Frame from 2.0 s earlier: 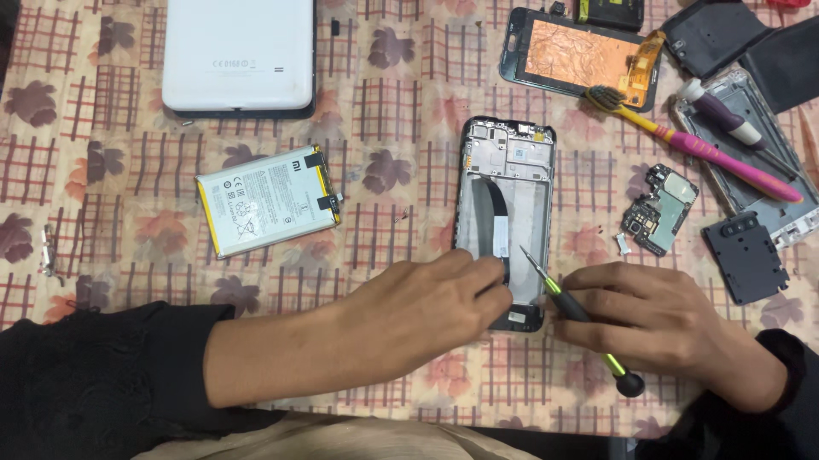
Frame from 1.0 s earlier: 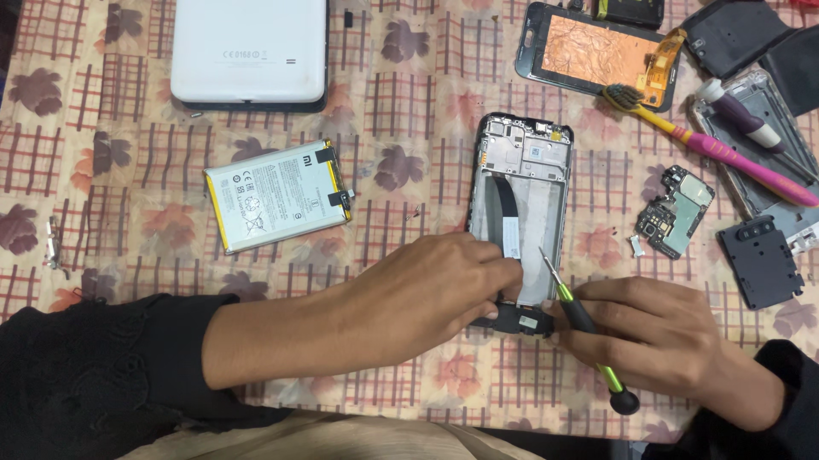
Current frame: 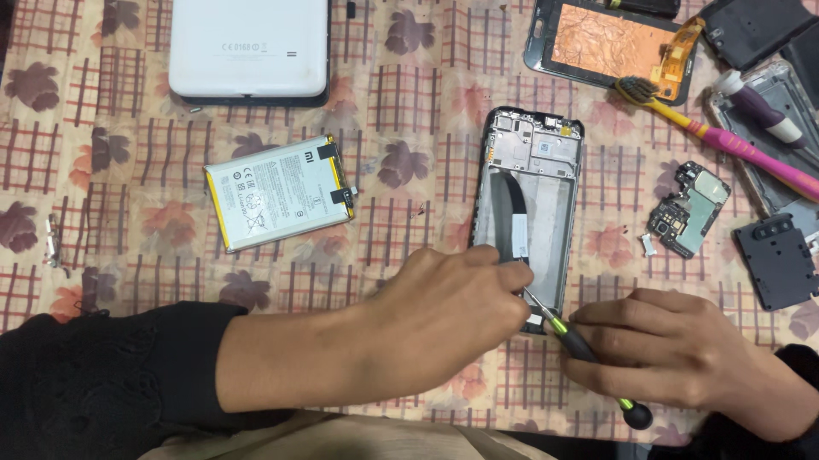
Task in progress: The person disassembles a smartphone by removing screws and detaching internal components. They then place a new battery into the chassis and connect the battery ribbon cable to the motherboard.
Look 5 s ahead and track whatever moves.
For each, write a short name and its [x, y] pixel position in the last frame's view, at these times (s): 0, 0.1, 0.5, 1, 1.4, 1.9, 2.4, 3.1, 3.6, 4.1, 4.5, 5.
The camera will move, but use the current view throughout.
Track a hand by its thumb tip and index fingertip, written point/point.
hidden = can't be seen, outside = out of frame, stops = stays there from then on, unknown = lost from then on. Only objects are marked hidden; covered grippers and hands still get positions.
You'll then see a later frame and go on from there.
green and black screwdriver: [581, 349] [576, 349] [581, 333] [580, 335] [600, 293] [594, 305] [586, 292] [588, 314] [583, 336] [628, 344] [663, 345] [726, 299]
left hand: [478, 324]/[481, 320] [475, 325]/[480, 319] [493, 315]/[484, 310] [493, 312]/[484, 306] [498, 313]/[516, 275] [495, 329]/[505, 293] [489, 318]/[512, 297] [496, 286]/[494, 304] [485, 283]/[504, 296] [483, 287]/[514, 290] [435, 204]/[484, 212] [396, 201]/[389, 191]
right hand: [588, 360]/[571, 359] [596, 363]/[570, 359] [591, 358]/[579, 345] [592, 352]/[573, 344] [568, 319]/[577, 293] [564, 338]/[577, 318] [566, 334]/[572, 304] [583, 346]/[570, 319] [583, 346]/[574, 347] [601, 340]/[596, 340] [646, 369]/[650, 343] [691, 293]/[713, 259]

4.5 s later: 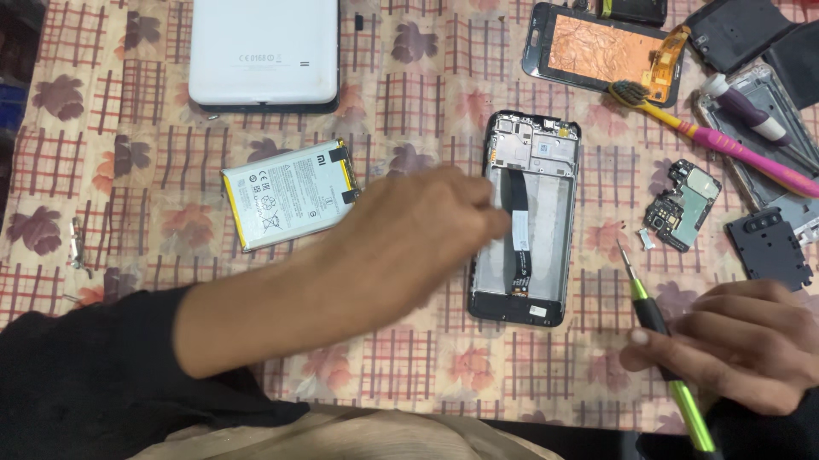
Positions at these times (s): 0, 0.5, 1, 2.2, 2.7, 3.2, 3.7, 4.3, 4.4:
green and black screwdriver: [660, 342] [722, 297] [711, 298] [680, 377] [670, 386] [662, 397] [673, 349] [674, 310] [665, 319]
open smartphone chassis with ribbon cable: [525, 218] [525, 218] [525, 218] [525, 218] [525, 218] [525, 218] [525, 218] [532, 235] [536, 232]
left hand: [436, 205]/[483, 212] [398, 203]/[391, 193] [429, 227]/[471, 220] [537, 354]/[572, 307] [539, 359]/[576, 315] [539, 361]/[571, 310] [521, 310]/[547, 259] [511, 339]/[514, 325] [498, 329]/[514, 319]
right hand: [644, 367]/[648, 340] [688, 292]/[708, 258] [669, 301]/[692, 271] [668, 390]/[664, 355] [656, 391]/[659, 355] [653, 418]/[645, 378] [668, 376]/[664, 333] [657, 322]/[810, 286] [641, 326]/[796, 291]

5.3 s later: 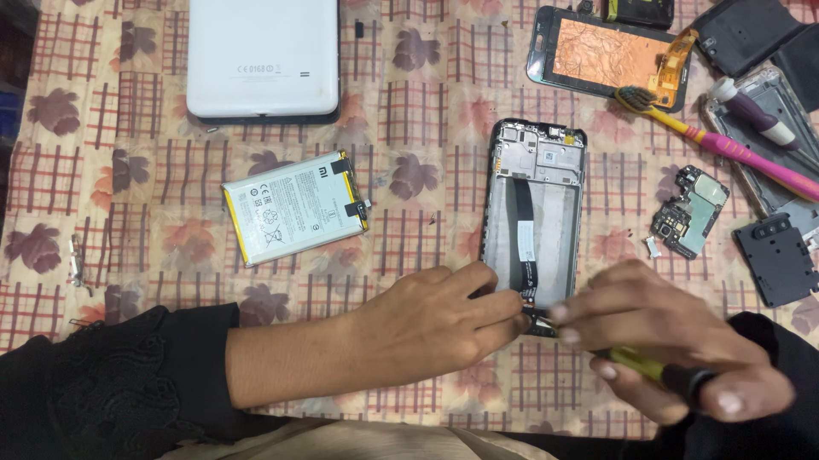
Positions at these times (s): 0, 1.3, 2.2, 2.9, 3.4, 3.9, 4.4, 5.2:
green and black screwdriver: [621, 355] [611, 333] [628, 344] [635, 329] [660, 364] [651, 379] [646, 387] [643, 391]
left hand: [491, 330]/[504, 321] [408, 202]/[428, 209] [454, 242]/[445, 238] [496, 302]/[496, 279] [497, 306]/[499, 278] [502, 311]/[503, 283] [507, 312]/[504, 286] [502, 320]/[509, 292]
right hand: [702, 382]/[607, 349] [651, 347]/[598, 327] [648, 375]/[589, 334] [592, 351]/[580, 318] [656, 401]/[679, 361] [623, 395]/[678, 374] [616, 394]/[669, 377] [641, 402]/[668, 385]

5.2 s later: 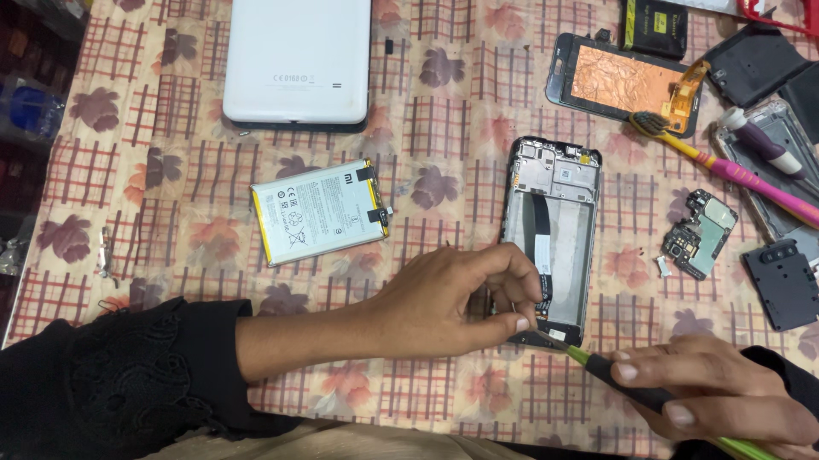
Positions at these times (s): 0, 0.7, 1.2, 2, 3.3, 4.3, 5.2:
green and black screwdriver: [659, 401] [651, 384] [646, 380] [641, 370] [623, 325] [616, 361] [671, 345]
left hand: [517, 324]/[525, 296] [523, 305]/[530, 274] [519, 300]/[531, 271] [479, 235]/[480, 222] [522, 324]/[522, 302] [508, 316]/[504, 308] [517, 321]/[541, 294]
right hand: [656, 412]/[685, 395] [607, 383]/[639, 381] [621, 380]/[647, 357] [701, 386]/[602, 343] [684, 350]/[593, 325] [686, 398]/[592, 325] [617, 352]/[644, 312]

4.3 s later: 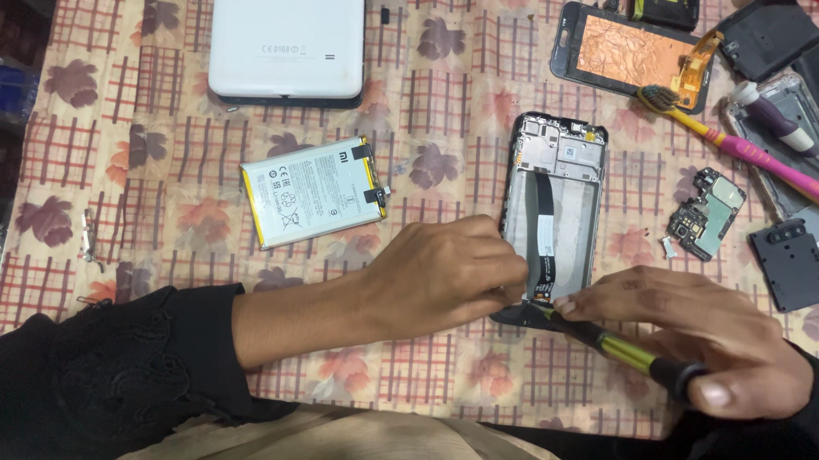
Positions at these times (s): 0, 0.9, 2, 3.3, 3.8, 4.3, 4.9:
green and black screwdriver: [614, 346] [669, 330] [672, 350] [667, 362] [646, 390] [661, 375] [642, 374]
left hand: [506, 302]/[501, 294] [514, 306]/[540, 280] [517, 301]/[538, 264] [517, 329]/[516, 310] [515, 325]/[513, 309] [510, 339]/[516, 303] [512, 336]/[518, 300]
right hand: [684, 383]/[590, 311] [614, 337]/[643, 297] [624, 345]/[664, 321] [601, 355]/[618, 320] [612, 383]/[604, 346] [612, 357]/[642, 341] [636, 377]/[618, 346]

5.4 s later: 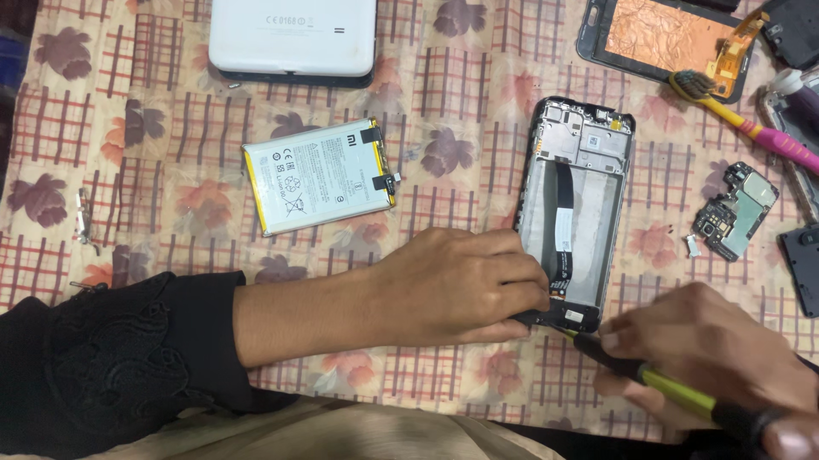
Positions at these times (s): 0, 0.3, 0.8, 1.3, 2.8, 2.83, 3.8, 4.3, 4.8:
green and black screwdriver: [646, 374] [648, 381] [644, 363] [646, 352] [654, 376] [653, 376] [651, 380] [636, 390] [637, 379]
right hand: [597, 386]/[579, 356] [595, 375]/[575, 348] [725, 402]/[621, 345] [633, 368]/[660, 309] [623, 380]/[633, 351] [634, 380]/[637, 354] [650, 396]/[638, 354] [715, 428]/[625, 350] [712, 423]/[579, 348]

